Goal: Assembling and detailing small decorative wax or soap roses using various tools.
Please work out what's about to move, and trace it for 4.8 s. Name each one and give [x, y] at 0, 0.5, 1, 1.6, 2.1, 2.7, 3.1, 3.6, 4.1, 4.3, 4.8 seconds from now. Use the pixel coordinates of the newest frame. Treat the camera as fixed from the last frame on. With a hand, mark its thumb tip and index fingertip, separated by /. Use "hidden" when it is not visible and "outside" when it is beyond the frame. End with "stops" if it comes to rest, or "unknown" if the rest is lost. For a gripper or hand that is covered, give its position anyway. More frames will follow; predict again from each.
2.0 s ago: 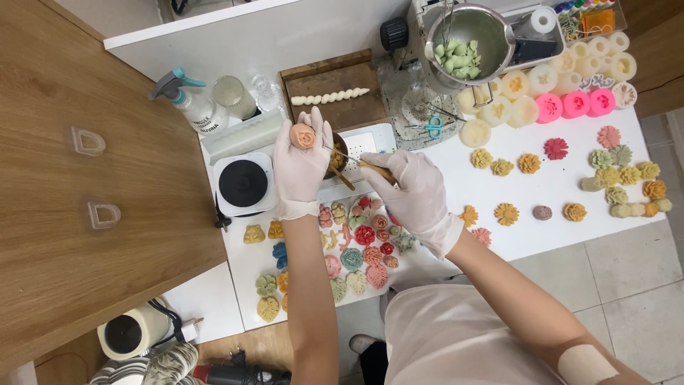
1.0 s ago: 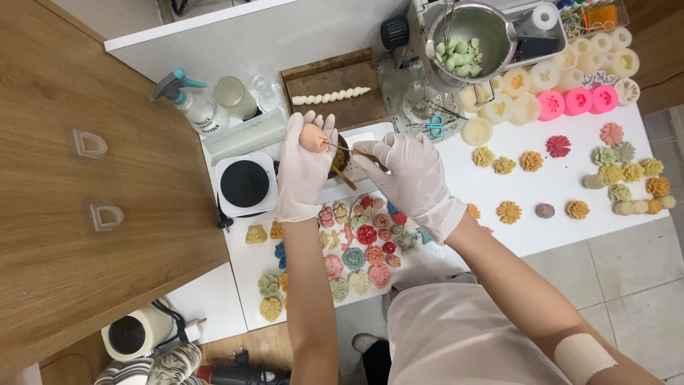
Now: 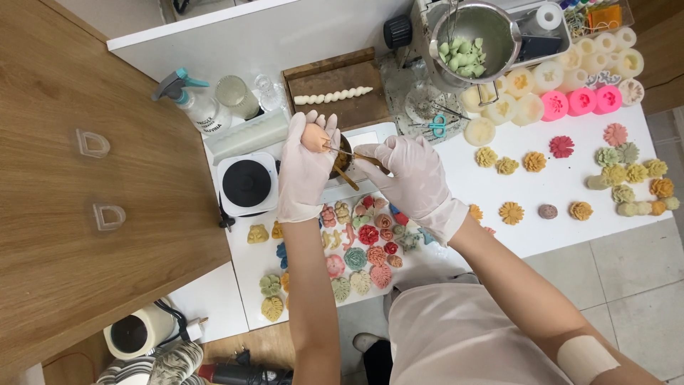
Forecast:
peach wax rose: [315, 138] [315, 139] [318, 139] [317, 140] [316, 140] [302, 142] [303, 142] [303, 142] [302, 141] [302, 141] [314, 185]
wooden-handled awl: [361, 156] [363, 157] [363, 154] [363, 157] [364, 156] [378, 165] [376, 165] [371, 160] [382, 162] [380, 159] [462, 172]
left hand: [297, 117]/[310, 116] [298, 117]/[311, 116] [302, 119]/[313, 119] [301, 119]/[313, 120] [301, 120]/[313, 119] [284, 129]/[295, 123] [289, 130]/[299, 123] [290, 130]/[299, 122] [289, 130]/[297, 122] [290, 129]/[297, 121] [304, 167]/[332, 158]
right hand: [360, 166]/[362, 155] [363, 163]/[363, 152] [361, 162]/[363, 154] [362, 166]/[363, 156] [362, 164]/[363, 154] [379, 171]/[379, 162] [376, 172]/[376, 162] [377, 154]/[384, 162] [391, 156]/[395, 164] [384, 159]/[388, 159] [462, 186]/[459, 183]

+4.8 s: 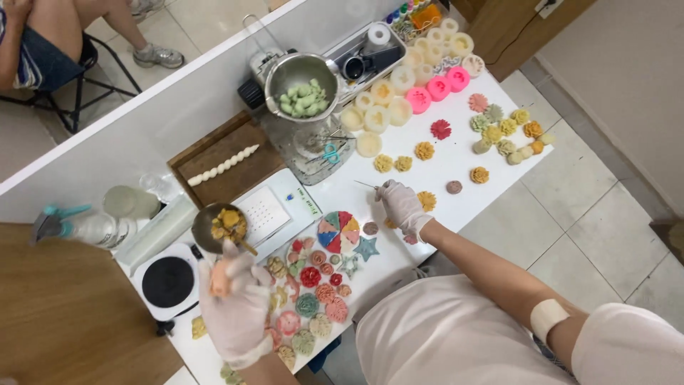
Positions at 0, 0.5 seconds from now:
peach wax rose: [220, 278] [380, 245]
wooden-handled awl: [375, 187] [372, 174]
left hand: [206, 266]/[227, 246] [363, 227]/[392, 228]
right hand: [380, 199]/[377, 197] [378, 186]/[375, 181]

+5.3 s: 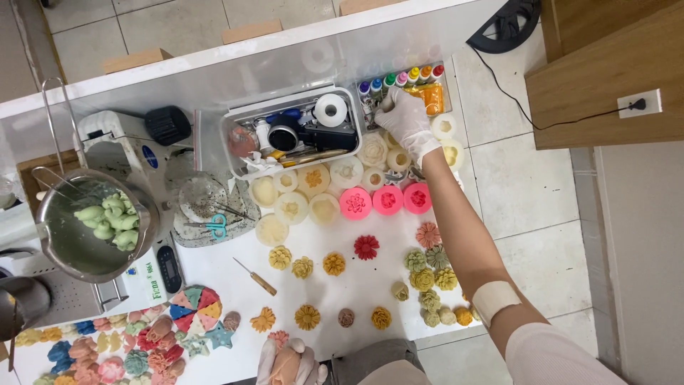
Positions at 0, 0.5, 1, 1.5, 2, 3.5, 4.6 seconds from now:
peach wax rose: hidden [279, 362] outside outside outside outside outside
short white candle wick: hidden hidden [353, 272] outside outside outside outside
right hand: [378, 112]/[385, 110] [393, 107]/[388, 100] [373, 270]/[366, 267] outside outside outside outside

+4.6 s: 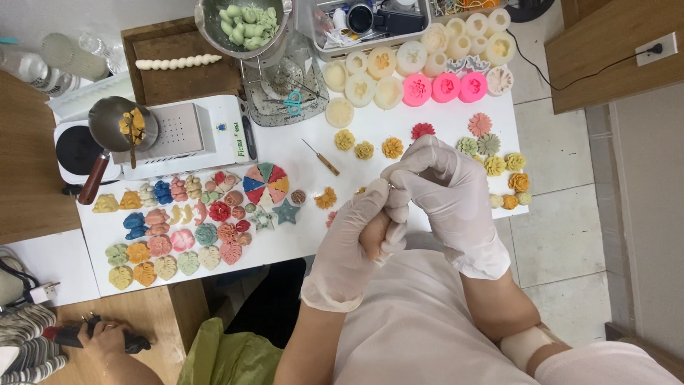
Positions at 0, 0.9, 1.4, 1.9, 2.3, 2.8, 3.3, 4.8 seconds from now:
peach wax rose: [374, 234] [377, 243] [376, 248] [369, 248] [362, 242] [359, 241] [357, 243] [358, 233]
short white candle wick: [389, 184] [385, 192] [386, 198] [376, 195] [373, 193] [373, 187] [370, 194] [367, 185]
left hand: [373, 187]/[402, 198] [382, 196]/[399, 212] [383, 204]/[393, 215] [370, 203]/[390, 225] [368, 202]/[377, 206] [363, 195]/[378, 208] [357, 201]/[371, 212] [364, 194]/[374, 195]
right hand: [397, 180]/[396, 178] [396, 191]/[392, 185] [396, 197]/[391, 193] [386, 193]/[384, 195] [380, 189]/[378, 189] [385, 187]/[381, 187] [378, 191]/[372, 189] [376, 186]/[374, 181]

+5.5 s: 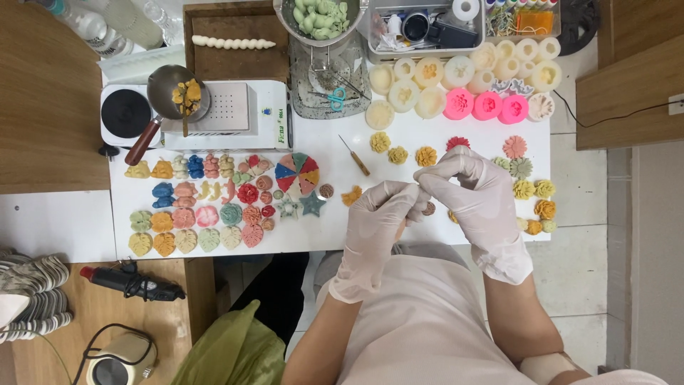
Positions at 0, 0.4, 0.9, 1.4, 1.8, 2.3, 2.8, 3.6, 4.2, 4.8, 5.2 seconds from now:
peach wax rose: [400, 230] [401, 235] [382, 185] [381, 175] [385, 179] [384, 179] [380, 176] [322, 211] [312, 196] [383, 172] [431, 154]
wooden-handled awl: [355, 156] [355, 156] [355, 156] [355, 156] [355, 156] [355, 156] [355, 156] [355, 156] [335, 142] [506, 128] [648, 173]
short white candle wick: [416, 183] [421, 189] [422, 163] [401, 182] [397, 184] [395, 184] [389, 181] hidden hidden hidden hidden
left hand: [411, 191]/[420, 195] [413, 195]/[429, 204] [366, 167]/[388, 150] [359, 161]/[388, 151] [362, 162]/[391, 148] [361, 161]/[390, 147] [361, 162]/[387, 149] [301, 204]/[325, 190] [285, 184]/[310, 172] [354, 154]/[406, 148] [402, 132]/[429, 108]
right hand: [424, 185]/[425, 181] [429, 189]/[430, 184] [445, 158]/[443, 154] [417, 185]/[420, 178] [404, 189]/[414, 180] [405, 191]/[414, 180] [396, 190]/[403, 173] [386, 118]/[390, 114] [342, 161]/[344, 157] [478, 129]/[456, 135] [586, 158]/[543, 162]

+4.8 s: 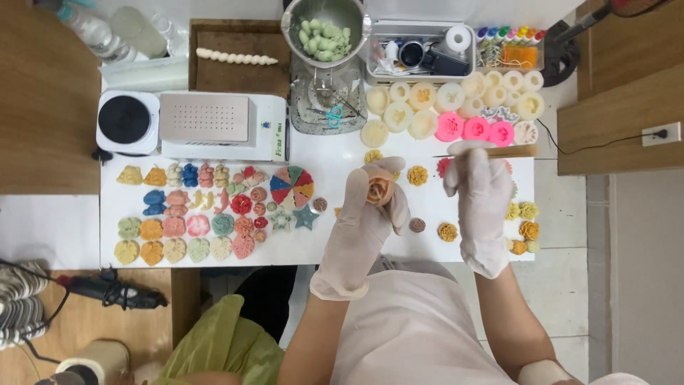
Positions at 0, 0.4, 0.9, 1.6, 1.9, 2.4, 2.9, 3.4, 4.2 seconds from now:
peach wax rose: [378, 190] [424, 175] [412, 187] [404, 183] [404, 182] [400, 182] [396, 183] [388, 181] [376, 182]
wooden-handled awl: [492, 153] [611, 197] [584, 217] [549, 228] [551, 229] [538, 226] [508, 229] [472, 203] [495, 213]
left hand: [352, 174]/[400, 168] [397, 154]/[421, 132] [442, 212]/[431, 151] [431, 201]/[422, 151] [431, 197]/[423, 151] [427, 194]/[419, 151] [420, 200]/[413, 157] [411, 197]/[403, 159] [392, 191]/[387, 163]
right hand: [466, 151]/[445, 157] [562, 181]/[525, 184] [536, 203]/[501, 206] [494, 206]/[471, 211] [489, 206]/[471, 203] [475, 202]/[463, 200] [445, 202]/[444, 197] [415, 187]/[418, 190] [448, 197]/[444, 200]

